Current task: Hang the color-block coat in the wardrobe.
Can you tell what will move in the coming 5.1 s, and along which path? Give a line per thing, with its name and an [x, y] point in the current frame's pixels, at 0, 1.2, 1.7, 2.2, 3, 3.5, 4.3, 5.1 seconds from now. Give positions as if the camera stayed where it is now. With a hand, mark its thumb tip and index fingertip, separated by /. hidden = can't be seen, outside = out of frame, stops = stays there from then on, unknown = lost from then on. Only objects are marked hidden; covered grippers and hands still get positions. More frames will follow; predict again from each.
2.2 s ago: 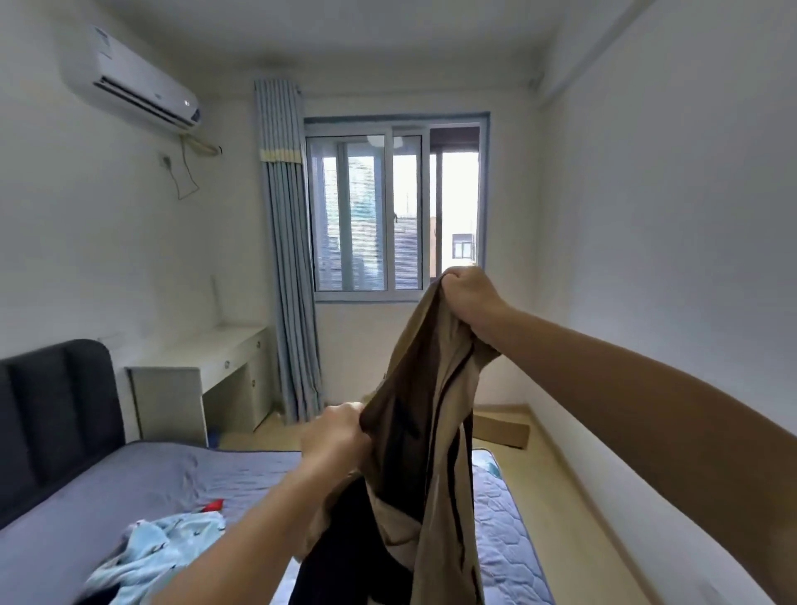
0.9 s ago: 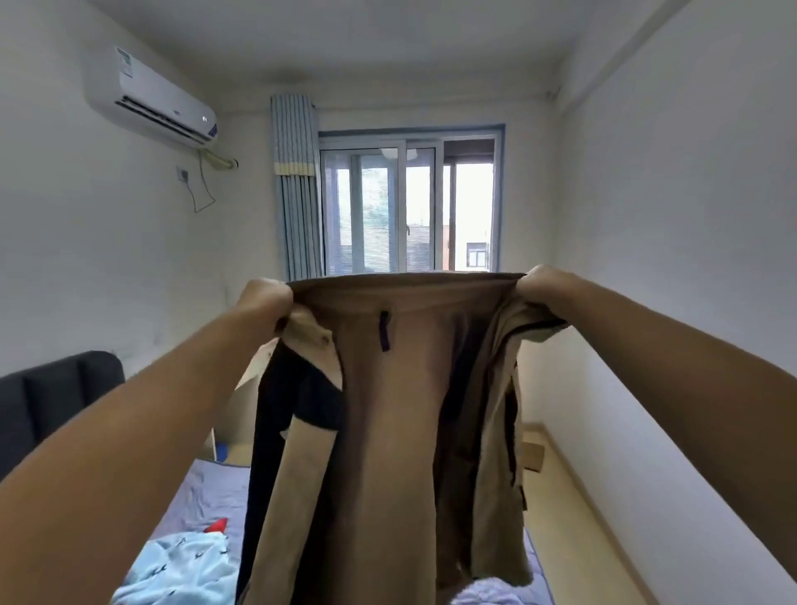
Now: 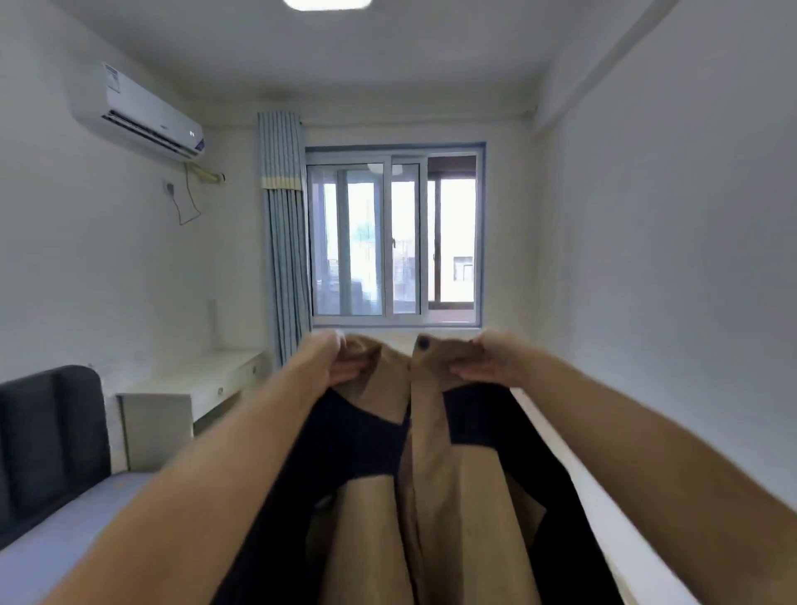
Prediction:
tan and black color-block coat: [417, 511] outside outside outside outside outside outside outside
left hand: [343, 353]/[357, 346] outside unknown
right hand: [466, 350]/[462, 350] outside unknown

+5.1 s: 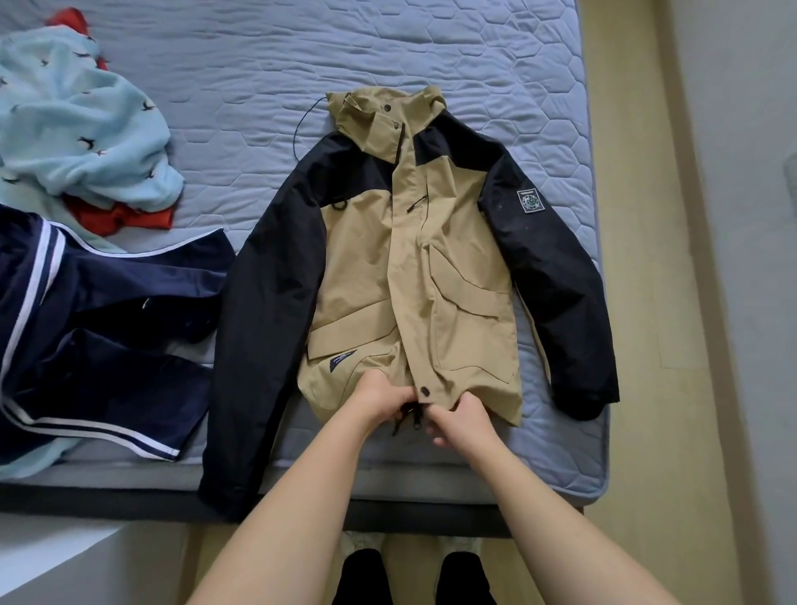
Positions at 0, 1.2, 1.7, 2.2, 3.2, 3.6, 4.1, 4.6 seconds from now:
tan and black color-block coat: [408, 264] [409, 274] [417, 282] [418, 287] [420, 288] [422, 294] [427, 293] [420, 298]
left hand: [420, 391]/[406, 395] [418, 381]/[407, 407] [418, 390]/[405, 397] [419, 395]/[414, 391] [419, 415]/[417, 420] [426, 418]/[425, 426] [438, 404]/[440, 413] [421, 428]/[417, 444]
right hand: [425, 405]/[429, 403] [431, 391]/[421, 395] [441, 401]/[432, 403] [441, 404]/[433, 405] [439, 409]/[436, 412] [446, 416]/[440, 419] [449, 418]/[447, 426] [439, 452]/[429, 477]

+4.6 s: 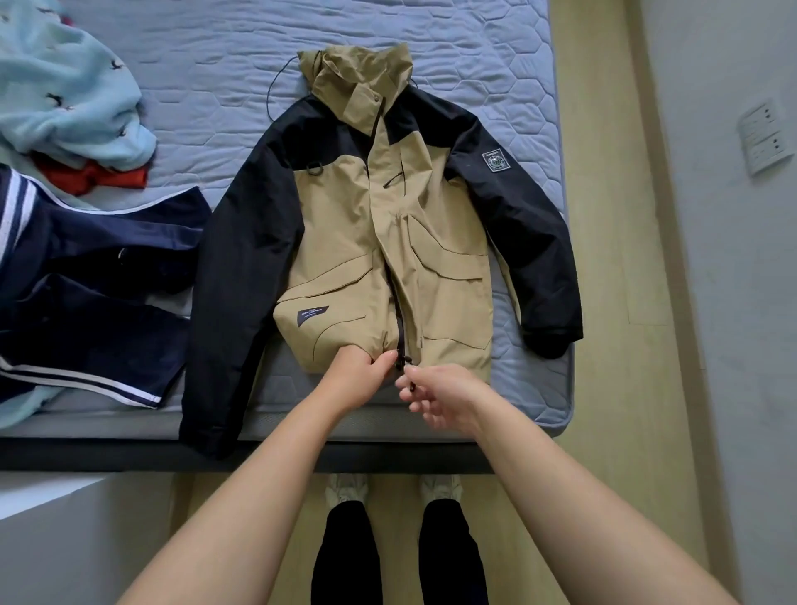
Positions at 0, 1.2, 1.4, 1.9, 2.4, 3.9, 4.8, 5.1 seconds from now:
tan and black color-block coat: [386, 222] [365, 224] [366, 224] [367, 239] [367, 253] [375, 263] [353, 259] [354, 256]
left hand: [391, 348]/[388, 365] [319, 331]/[295, 359] [370, 291]/[334, 278] [363, 318]/[353, 326] [378, 330]/[359, 351] [402, 333]/[375, 337] [368, 290]/[359, 289] [354, 307]/[350, 309]
right hand: [406, 365]/[397, 385] [400, 242]/[388, 256] [392, 241]/[383, 259] [396, 254]/[379, 256] [380, 283]/[397, 282] [392, 312]/[403, 311] [400, 217]/[386, 224] [417, 195]/[404, 205]

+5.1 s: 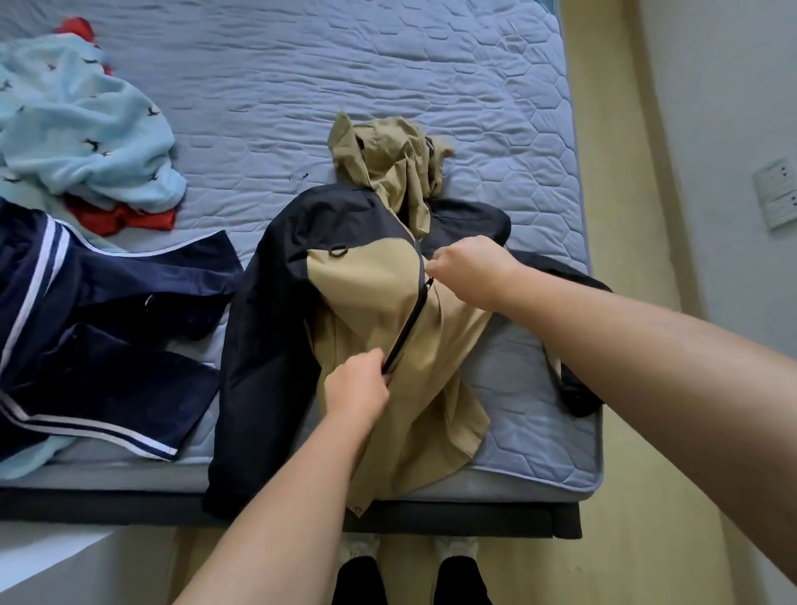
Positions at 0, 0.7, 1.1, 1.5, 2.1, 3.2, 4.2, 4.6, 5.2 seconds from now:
tan and black color-block coat: [389, 318] [392, 334] [390, 359] [389, 364] [411, 378] [402, 479] hidden hidden hidden
left hand: [385, 369]/[382, 371] [402, 362]/[394, 363] [422, 416]/[420, 412] [410, 420]/[408, 413] [432, 312]/[396, 289] [344, 275]/[391, 288] unknown
right hand: [456, 262]/[441, 270] [479, 293]/[476, 302] [439, 358]/[443, 362] [433, 365]/[434, 366] [414, 373]/[419, 370] [444, 256]/[483, 267] unknown

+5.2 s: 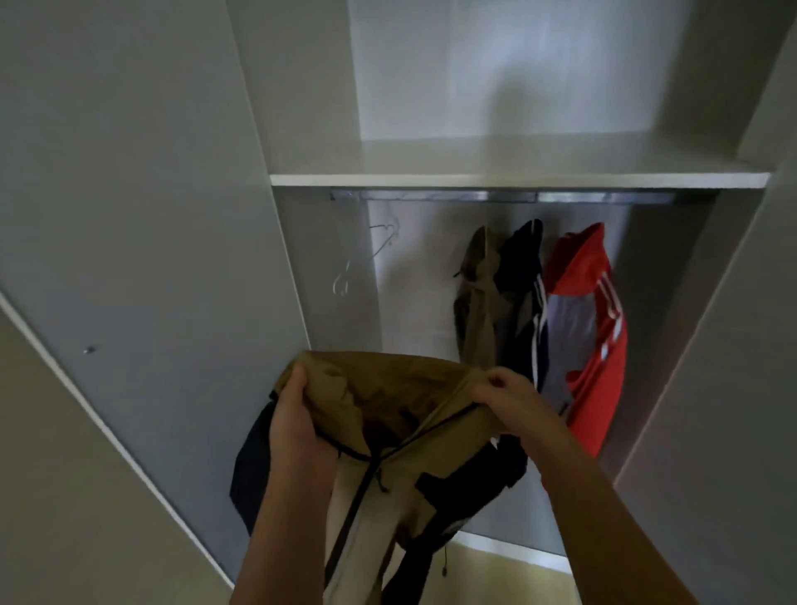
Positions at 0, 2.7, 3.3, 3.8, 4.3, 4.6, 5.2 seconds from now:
tan and black color-block coat: [386, 480] [484, 465] [452, 452] [475, 461] [448, 377] [425, 326] [423, 292]
white wire hanger: [371, 247] [506, 390] [485, 412] [482, 379] [431, 299] [433, 271] [426, 219]
left hand: [303, 366]/[333, 366] [387, 338]/[394, 344] [375, 313]/[385, 330] [416, 333]/[420, 352] [397, 313]/[403, 308] [409, 280]/[407, 286] [406, 221]/[410, 220]
right hand: [467, 389]/[466, 385] [520, 369]/[517, 398] [497, 548]/[475, 572] [475, 365]/[481, 391] [430, 305]/[430, 314] [433, 272]/[430, 283] [428, 207]/[426, 221]

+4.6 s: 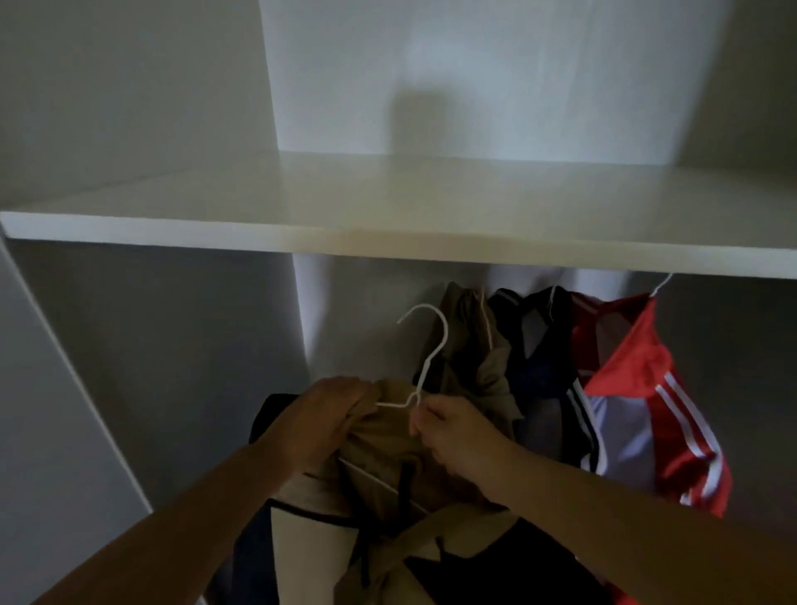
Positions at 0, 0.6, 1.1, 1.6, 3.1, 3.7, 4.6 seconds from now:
tan and black color-block coat: [405, 530] [386, 415] [400, 428] [396, 435] [385, 454] [395, 473] [404, 430]
white wire hanger: [412, 405] [382, 288] [397, 310] [393, 305] stops
left hand: [363, 410]/[359, 424] [351, 285]/[356, 282] [360, 310]/[368, 298] [341, 338]/[341, 352] [302, 351]/[320, 365] [366, 440]/[356, 450] [399, 349]/[390, 332]
right hand: [410, 401]/[409, 434] [390, 266]/[388, 293] [401, 313]/[401, 308] [413, 369]/[395, 328] [353, 418]/[351, 413] [371, 401]/[371, 401] [426, 358]/[445, 317]

